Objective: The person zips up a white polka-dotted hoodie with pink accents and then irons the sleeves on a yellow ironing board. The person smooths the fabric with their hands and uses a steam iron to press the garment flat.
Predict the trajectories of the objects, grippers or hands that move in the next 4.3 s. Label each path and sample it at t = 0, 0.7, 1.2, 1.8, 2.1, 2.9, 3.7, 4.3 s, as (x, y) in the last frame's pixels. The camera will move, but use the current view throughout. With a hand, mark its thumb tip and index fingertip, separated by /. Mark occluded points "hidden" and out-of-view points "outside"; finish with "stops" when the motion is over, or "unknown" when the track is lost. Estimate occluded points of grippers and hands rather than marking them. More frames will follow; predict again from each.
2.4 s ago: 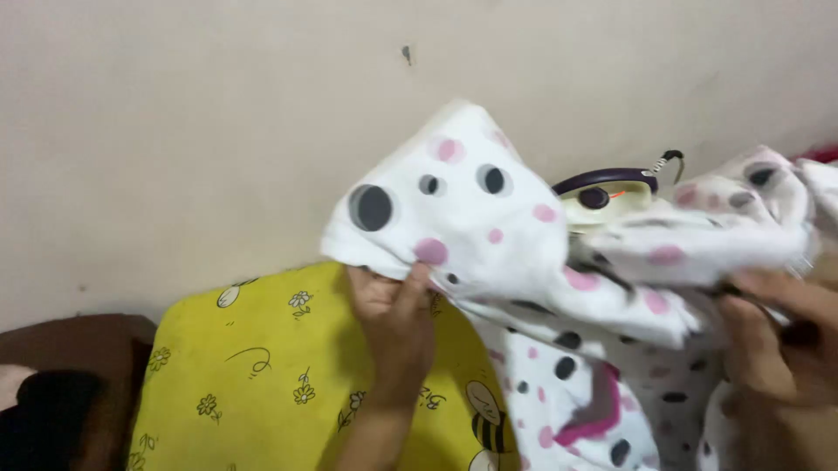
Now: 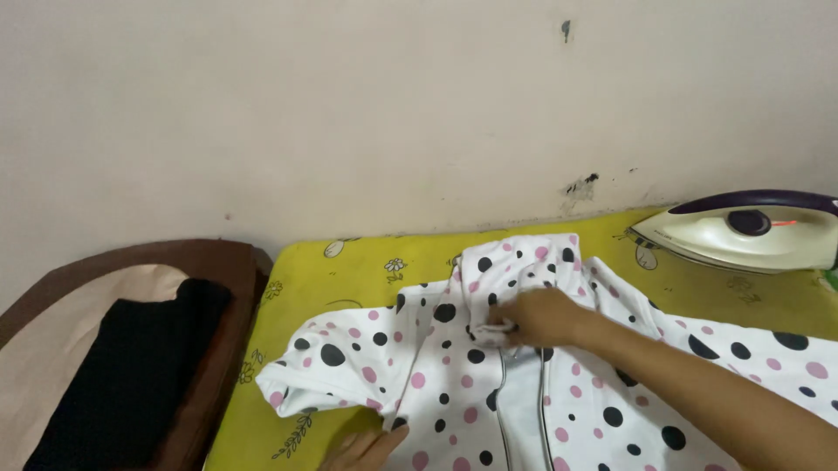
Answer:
white polka-dot hoodie with pink trim: (524, 392) (527, 393) (520, 369) (521, 379) (521, 387) (531, 386) (526, 373) (526, 370)
left hand: outside/(406, 428) (359, 339)/(338, 315) (303, 392)/(274, 338) (371, 362)/(379, 300) (487, 342)/(486, 296) (550, 304)/(527, 297) (532, 282)/(529, 275) (546, 261)/(549, 276)
right hand: (507, 340)/(497, 327) (539, 253)/(527, 246) (669, 124)/(683, 124) (526, 340)/(540, 312) (546, 330)/(547, 315) (575, 314)/(580, 281) (550, 272)/(535, 262) (547, 284)/(547, 285)

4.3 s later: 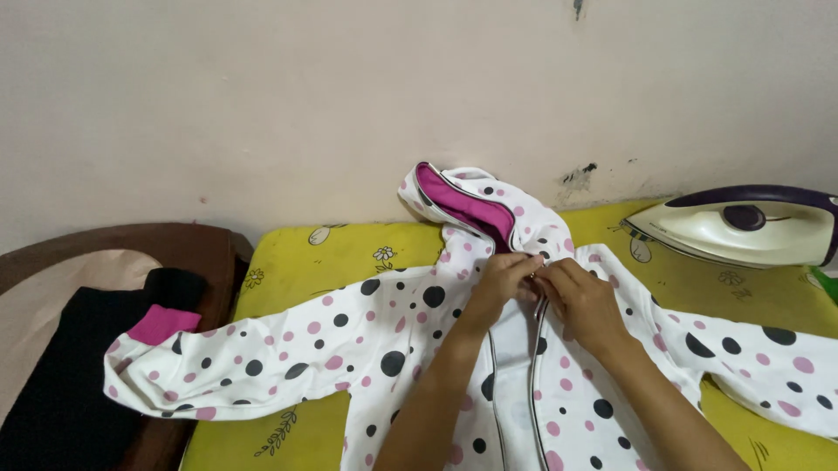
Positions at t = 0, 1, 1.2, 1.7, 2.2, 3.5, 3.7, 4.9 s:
white polka-dot hoodie with pink trim: (517, 366) (524, 373) (526, 377) (528, 371) (513, 355) (541, 325) (544, 325) (551, 331)
left hand: (542, 255)/(544, 270) (553, 298)/(528, 307) (579, 359)/(549, 315) (565, 265)/(540, 209) (450, 289)/(416, 271) outside/(542, 452) (567, 431)/(552, 415) (574, 423)/(564, 345)
right hand: (541, 279)/(542, 280) (577, 411)/(570, 410) (569, 425)/(567, 423) outside (594, 391)/(626, 339) (610, 465)/(580, 429) outside/(597, 468) (628, 441)/(618, 438)

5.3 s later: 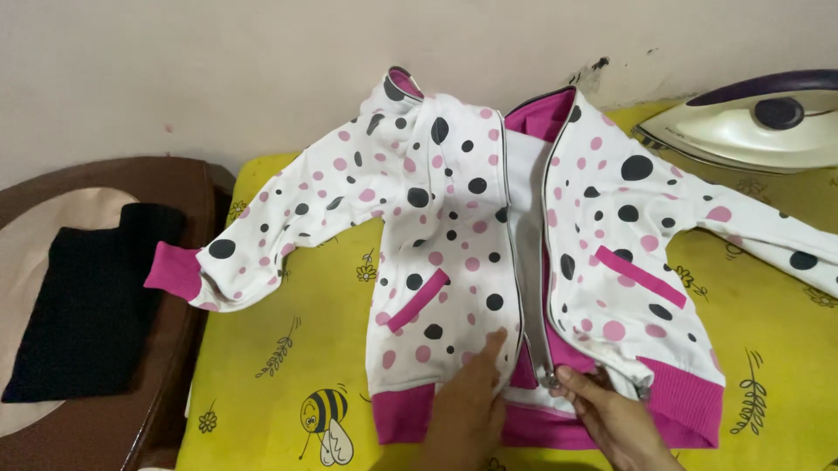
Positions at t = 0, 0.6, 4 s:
left hand: (504, 402)/(504, 329) (517, 395)/(520, 388) unknown
right hand: (561, 375)/(566, 367) (545, 368)/(554, 348) (540, 411)/(548, 401)

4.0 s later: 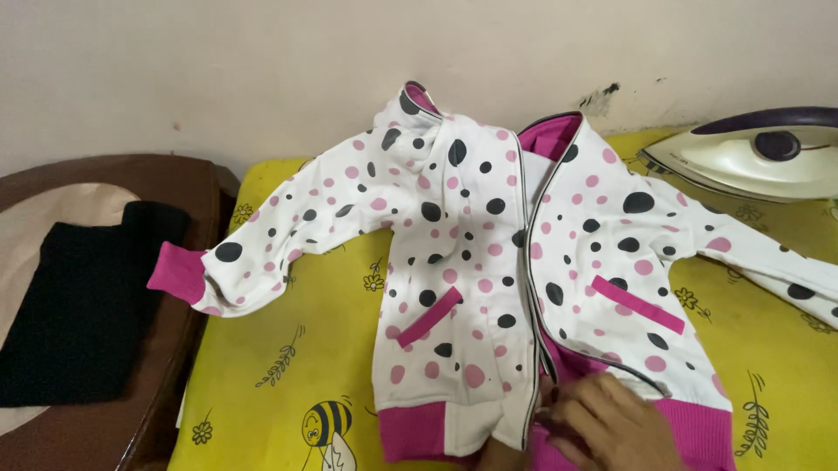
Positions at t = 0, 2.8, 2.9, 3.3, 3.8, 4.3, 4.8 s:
right hand: (548, 428)/(557, 418) (658, 411)/(651, 414) (651, 429)/(641, 420) outside unknown

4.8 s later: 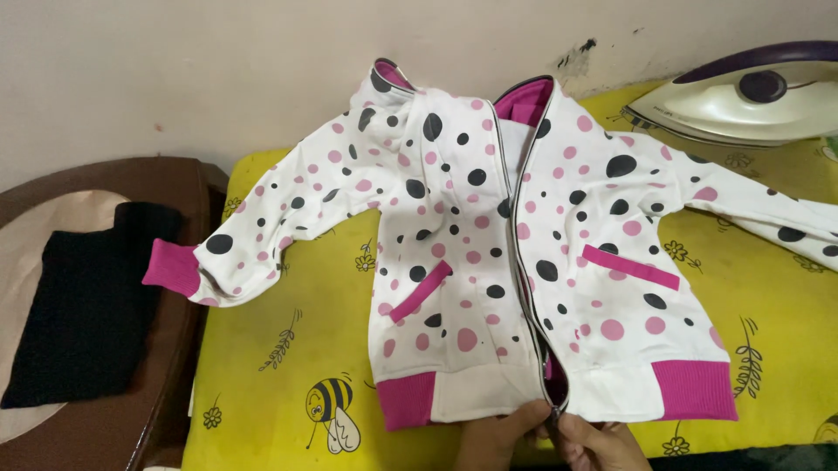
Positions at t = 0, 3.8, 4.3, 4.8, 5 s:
white polka-dot hoodie with pink trim: (517, 238) (544, 237) (498, 281) (516, 284) (521, 290)
left hand: (545, 407)/(537, 402) (396, 335)/(393, 308) unknown
right hand: (564, 420)/(558, 428) (638, 134)/(639, 85) (703, 273)/(692, 251) (718, 252)/(705, 211) (528, 181)/(500, 149)

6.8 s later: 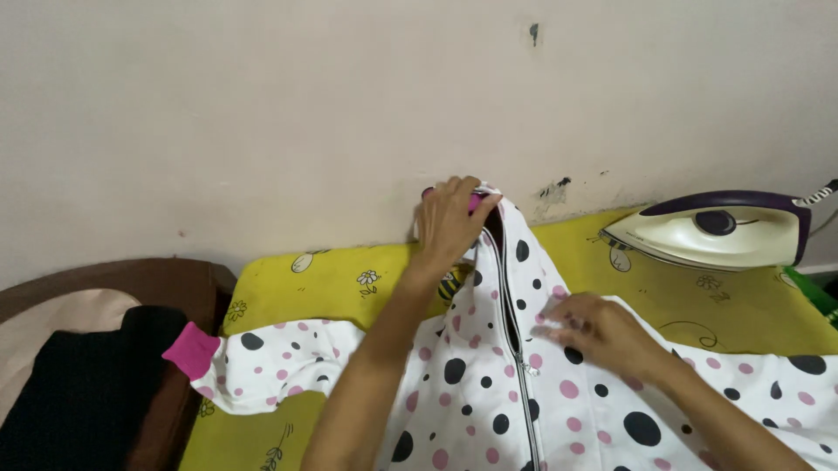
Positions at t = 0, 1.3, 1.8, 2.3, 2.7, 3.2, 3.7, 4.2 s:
white polka-dot hoodie with pink trim: (524, 412) (480, 369) (442, 459) (436, 442) (432, 437) (420, 433) (380, 420) (389, 409)
left hand: (498, 198)/(478, 190) (358, 363)/(312, 329) (307, 419)/(285, 370) (410, 287)/(390, 285) (361, 271)/(280, 259) (455, 318)/(436, 301) (487, 349)/(468, 310) (548, 432)/(537, 371)
right hand: (546, 334)/(542, 329) (589, 403)/(621, 362) unknown

